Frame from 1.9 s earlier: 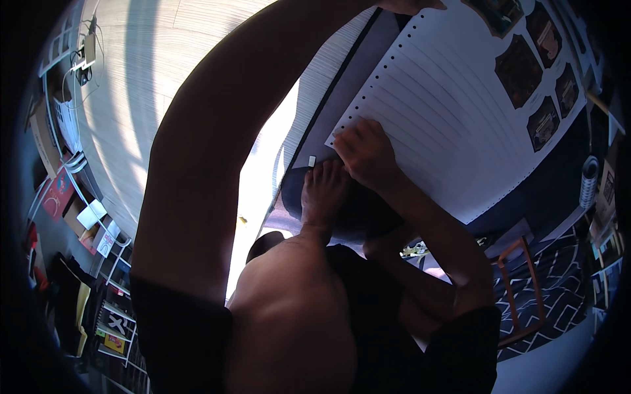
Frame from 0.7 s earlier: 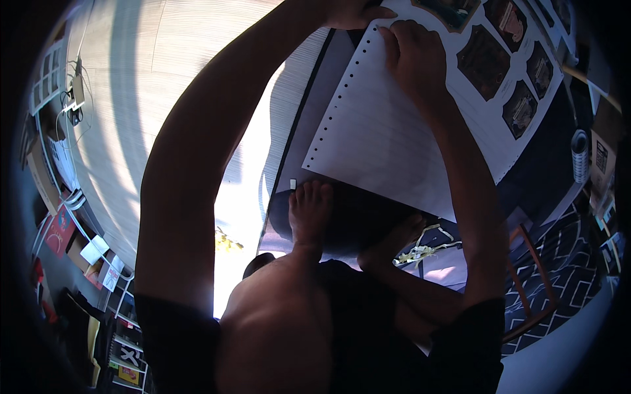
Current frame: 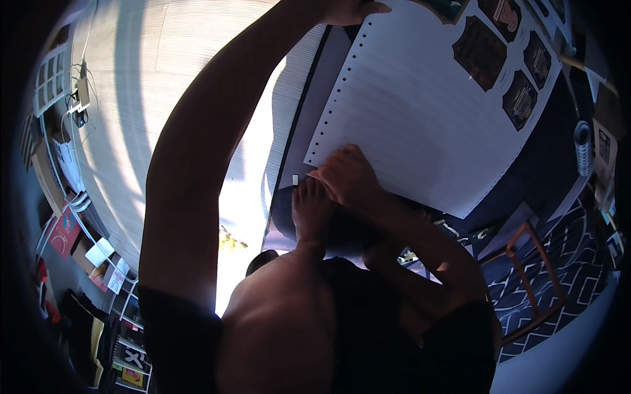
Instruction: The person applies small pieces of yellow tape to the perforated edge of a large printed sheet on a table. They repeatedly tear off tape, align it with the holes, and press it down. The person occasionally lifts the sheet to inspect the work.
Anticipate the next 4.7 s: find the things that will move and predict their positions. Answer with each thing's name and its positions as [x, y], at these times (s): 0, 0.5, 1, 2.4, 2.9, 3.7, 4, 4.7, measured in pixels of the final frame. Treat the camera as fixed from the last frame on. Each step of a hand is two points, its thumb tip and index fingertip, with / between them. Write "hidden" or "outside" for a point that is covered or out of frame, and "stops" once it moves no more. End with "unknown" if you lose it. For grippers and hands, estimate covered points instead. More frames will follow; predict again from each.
tiny dark adhesive piece: hidden hidden hidden hidden hidden [409, 129] [343, 94] [338, 97]
left hand: [382, 9]/outside [357, 25]/[361, 6] [291, 88]/[296, 74] [294, 97]/[296, 82] [311, 100]/[310, 84] [315, 108]/[327, 90] [314, 111]/[319, 98] [328, 117]/[331, 99]
right hand: [318, 178]/[325, 175] [471, 226]/[477, 226] [473, 242]/[474, 241] [467, 231]/[469, 227] [466, 233]/[469, 228] [421, 133]/[424, 128] [352, 100]/[352, 96] [350, 103]/[348, 97]

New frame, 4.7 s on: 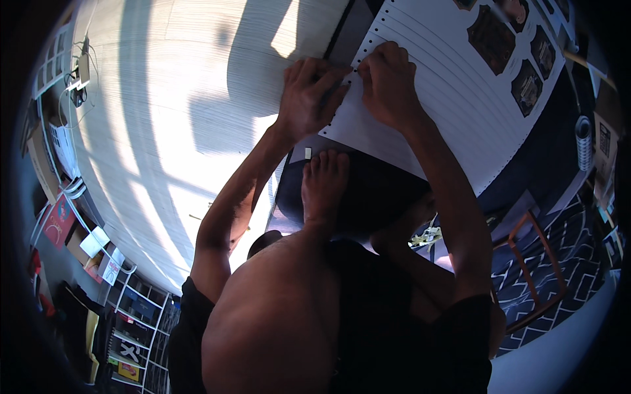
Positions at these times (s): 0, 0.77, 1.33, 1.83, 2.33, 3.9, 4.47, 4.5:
stack of large white printed sheets: [470, 77] [470, 77] [470, 77] [481, 73] [471, 67] [573, 80] [507, 124] [503, 117]
left hand: [344, 89]/[349, 70] [352, 116]/[355, 77] [339, 98]/[339, 62] [368, 7]/outside outside/[354, 4] outside [280, 34]/outside [281, 35]/outside
right hand: [366, 77]/[365, 72] [502, 153]/[508, 142] [491, 188]/[495, 184] [521, 125]/[513, 134] [511, 113]/[510, 126] [559, 170]/[565, 160] [533, 170]/[547, 151] [526, 167]/[542, 148]

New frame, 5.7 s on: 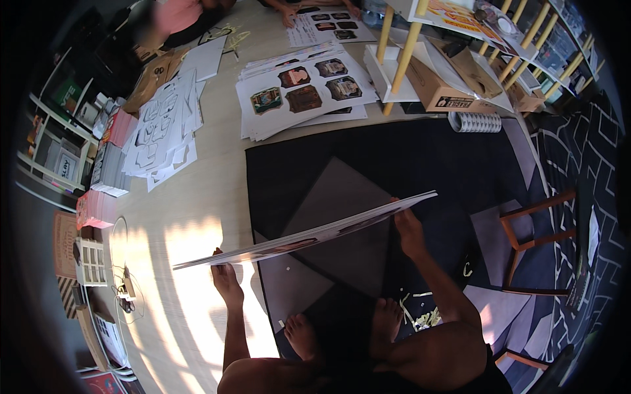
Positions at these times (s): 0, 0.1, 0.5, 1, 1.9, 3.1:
stack of large white printed sheets: [311, 237] [315, 242] [315, 242] [314, 227] [320, 216] [333, 208]
left hand: [228, 265]/[215, 252] [231, 266]/[220, 253] [244, 263]/[233, 252] [251, 264]/[240, 258] [260, 268]/[248, 257] [281, 263]/[281, 259]
right hand: [397, 215]/[396, 200] [400, 217]/[399, 201] [393, 221]/[393, 204] [398, 226]/[399, 216] [411, 228]/[413, 217] [383, 240]/[386, 224]

